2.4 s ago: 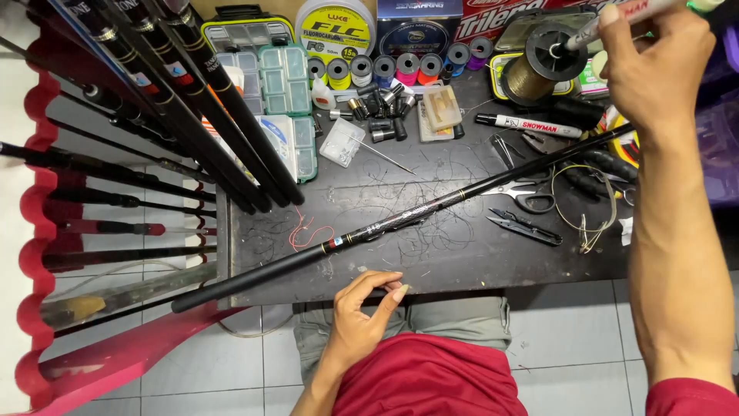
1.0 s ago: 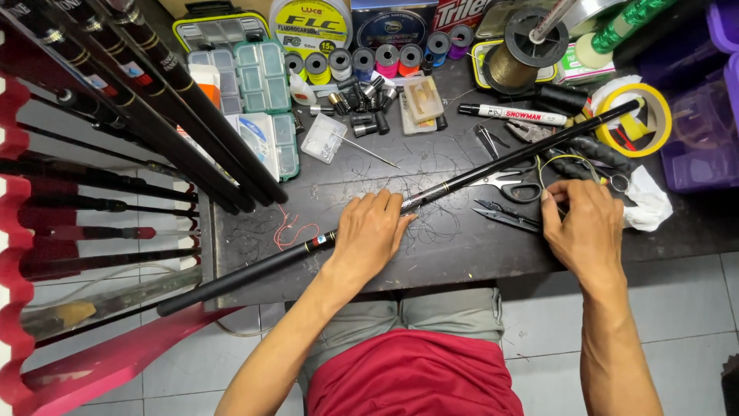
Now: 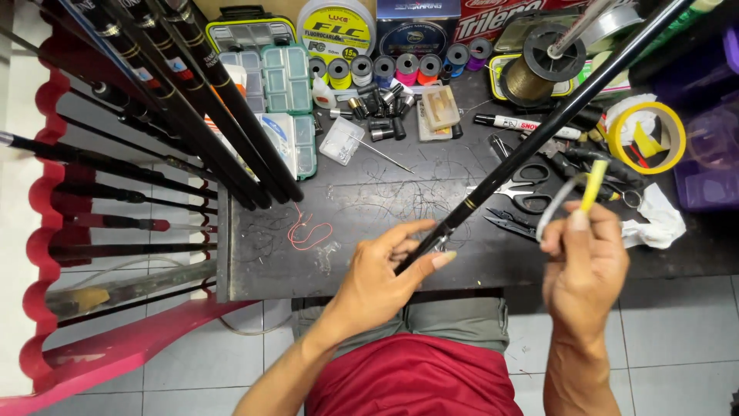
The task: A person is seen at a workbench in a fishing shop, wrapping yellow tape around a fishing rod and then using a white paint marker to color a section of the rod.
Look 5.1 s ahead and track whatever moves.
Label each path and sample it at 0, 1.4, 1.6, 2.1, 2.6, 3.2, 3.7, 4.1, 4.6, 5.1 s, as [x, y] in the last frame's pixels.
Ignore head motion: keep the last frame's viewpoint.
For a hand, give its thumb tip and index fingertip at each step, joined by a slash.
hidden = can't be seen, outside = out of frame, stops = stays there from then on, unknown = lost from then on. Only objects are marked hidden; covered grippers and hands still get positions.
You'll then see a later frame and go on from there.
black fishing rod: [441, 232] [414, 273] [411, 278] [409, 277] [414, 279] [415, 283] [417, 281] [403, 280] [400, 296] [394, 299]
strip of yellow tape: [581, 202] [516, 192] [497, 216] [460, 270] [448, 267] [447, 264] [449, 264] [459, 270] [472, 277] [467, 280]
left hand: [447, 259]/[438, 227] [428, 292]/[391, 234] [424, 291]/[386, 244] [416, 286]/[395, 251] [421, 287]/[411, 256] [422, 287]/[416, 256] [426, 286]/[421, 255] [411, 287]/[402, 249] [409, 316]/[407, 265] [417, 326]/[388, 246]
right hand: [579, 214]/[570, 209] [512, 210]/[486, 217] [501, 236]/[477, 232] [470, 277]/[463, 282] [457, 268]/[452, 277] [457, 265]/[451, 274] [457, 265]/[451, 272] [477, 283]/[476, 294] [505, 277]/[513, 299] [500, 285]/[511, 308]

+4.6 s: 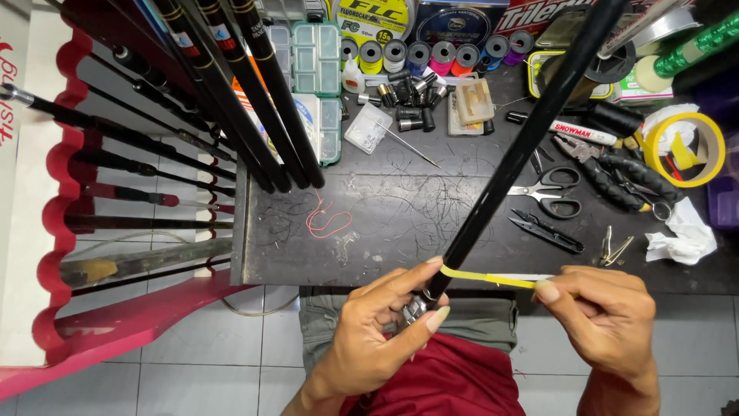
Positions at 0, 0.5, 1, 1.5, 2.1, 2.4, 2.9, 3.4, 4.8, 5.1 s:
black fishing rod: [430, 295] [422, 297] [421, 297] [418, 293] [421, 297] [417, 298] [416, 301] [426, 305] [442, 284] [420, 276]
strip of yellow tape: [502, 280] [498, 283] [500, 287] [505, 290] [491, 287] [482, 285] [477, 284] [482, 283] [468, 266] [479, 272]
left hand: [439, 316]/[441, 263] [447, 327]/[419, 242] [442, 323]/[429, 234] [444, 319]/[413, 297] [446, 322]/[423, 298] [435, 315]/[435, 305] [430, 315]/[439, 314] [435, 337]/[450, 344] [454, 261]/[451, 245] [446, 262]/[439, 251]
right hand: [539, 283]/[544, 306] [536, 291]/[543, 315] [541, 298]/[546, 319] [547, 312]/[555, 331] [531, 298]/[539, 320] [522, 293]/[528, 315] [512, 286]/[526, 313] [511, 279]/[519, 306] [470, 269]/[459, 248] [489, 284]/[471, 277]

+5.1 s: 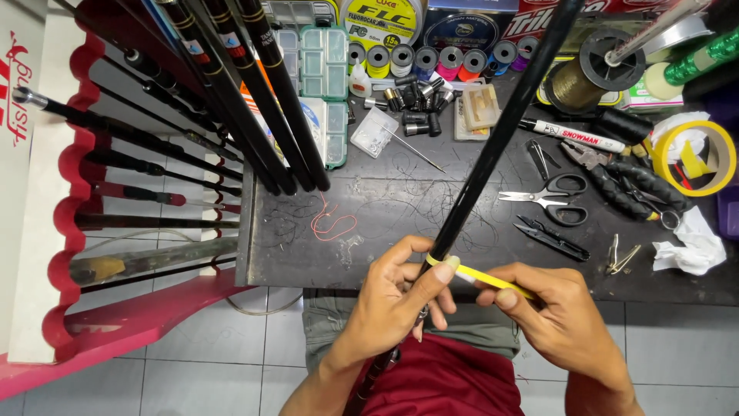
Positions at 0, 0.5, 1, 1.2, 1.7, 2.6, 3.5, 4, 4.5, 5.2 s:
black fishing rod: [426, 282] [419, 298] [407, 298] [406, 300] [408, 309] [418, 314] [412, 287] [423, 298] [461, 317] [470, 310]
strip of yellow tape: [485, 278] [472, 288] [469, 280] [469, 291] [463, 290] [454, 280] [463, 276] [560, 215] [570, 221] [570, 221]
black thread snips: [554, 239] [554, 239] [554, 239] [548, 237] [558, 228] [467, 294] [540, 235] stops
left hand: [452, 269]/[445, 257] [455, 279]/[441, 268] [443, 278]/[433, 282] [443, 284]/[433, 286] [448, 293]/[438, 293] [458, 300]/[449, 300] [456, 275]/[444, 277] [407, 241]/[442, 242] [441, 259]/[478, 256] [286, 331]/[280, 338]
right hand: [495, 292]/[477, 283] [490, 273]/[470, 271] [534, 239]/[532, 230] [539, 250]/[558, 229] [561, 243]/[562, 221] [456, 300]/[500, 290] [485, 305]/[472, 291] [537, 254]/[543, 233] [473, 304]/[464, 299] [483, 289]/[464, 294]

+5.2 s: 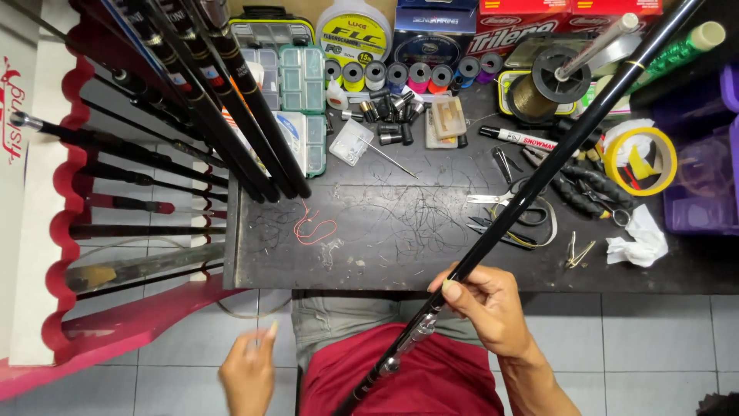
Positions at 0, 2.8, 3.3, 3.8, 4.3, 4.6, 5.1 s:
black fishing rod: [435, 304] [427, 284] [432, 291] [431, 290] [438, 281] [429, 285] [434, 302]
right hand: [446, 285]/[431, 290] [443, 266]/[422, 278] [448, 271]/[426, 279] [442, 270]/[436, 269] [456, 262]/[438, 266] [478, 253]/[447, 256] [513, 250]/[472, 267]

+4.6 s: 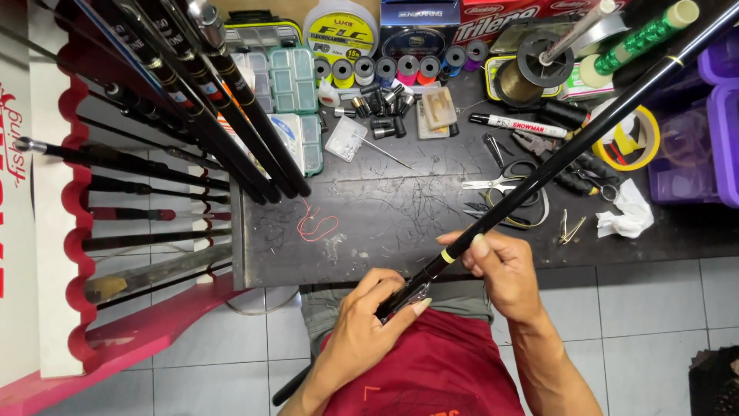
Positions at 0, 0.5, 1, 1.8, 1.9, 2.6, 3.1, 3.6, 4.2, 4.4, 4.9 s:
black fishing rod: [430, 272] [436, 286] [471, 306] [437, 242] [436, 239] [427, 210] [429, 221] [428, 217] stops
strip of yellow tape: [520, 199] [520, 199] [520, 199] [520, 199] [520, 199] [505, 206] [604, 136] [566, 137] stops
white paint marker: [578, 31] [578, 31] [578, 31] [578, 31] [578, 31] [578, 31] [578, 31] [578, 31] [578, 31] [578, 31] [600, 19]
left hand: [420, 305]/[408, 293] [372, 372]/[344, 297] [316, 342]/[305, 334] [310, 264]/[299, 267] [310, 263]/[298, 264] [299, 252]/[291, 255] [301, 252]/[294, 262] [302, 250]/[295, 259] [303, 247]/[304, 239] stops
right hand: [474, 239]/[445, 243] [507, 233]/[469, 251] [563, 284]/[529, 282] [515, 241]/[503, 246] [513, 239]/[504, 243] [508, 220]/[506, 220] [599, 167]/[597, 173] [582, 177]/[587, 167] [584, 109]/[591, 94] [577, 54]/[602, 30] [585, 14]/[590, 13]

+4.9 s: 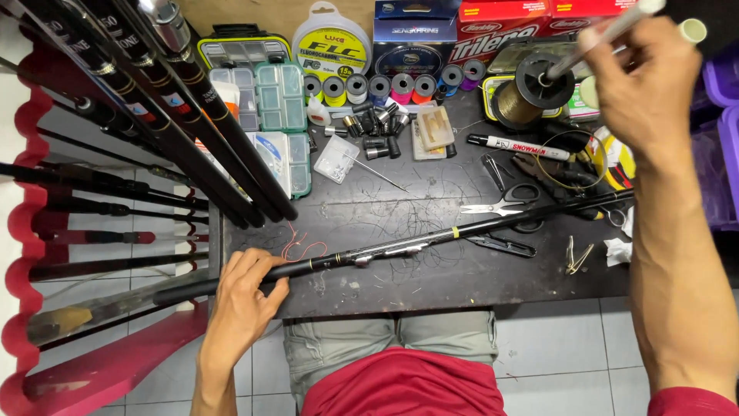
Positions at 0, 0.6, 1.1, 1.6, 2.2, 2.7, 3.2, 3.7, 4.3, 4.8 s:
white paint marker: [603, 38] [651, 197] [566, 249] [550, 255] [536, 285] [522, 300] [587, 317] [585, 292] [561, 264] [542, 249]
black marker cap: hidden [554, 144] [490, 206] [469, 222] [449, 271] [431, 291] hidden hidden [337, 205] [337, 205]
left hand: [283, 278]/[284, 264] [282, 285]/[287, 270] [290, 288]/[292, 270] [344, 287]/[316, 254] [453, 279]/[455, 262] [437, 289]/[436, 300] [398, 279]/[395, 293] [321, 231]/[335, 200] [354, 256]/[334, 230] [270, 293]/[259, 283]
right hand: [586, 32]/[591, 32] [642, 194]/[634, 164] [536, 234]/[528, 213] [513, 241]/[508, 226] [494, 285]/[476, 266] [467, 296]/[456, 281] [536, 314]/[516, 294] [542, 280]/[527, 259] [519, 249]/[508, 227] [494, 235]/[491, 219]

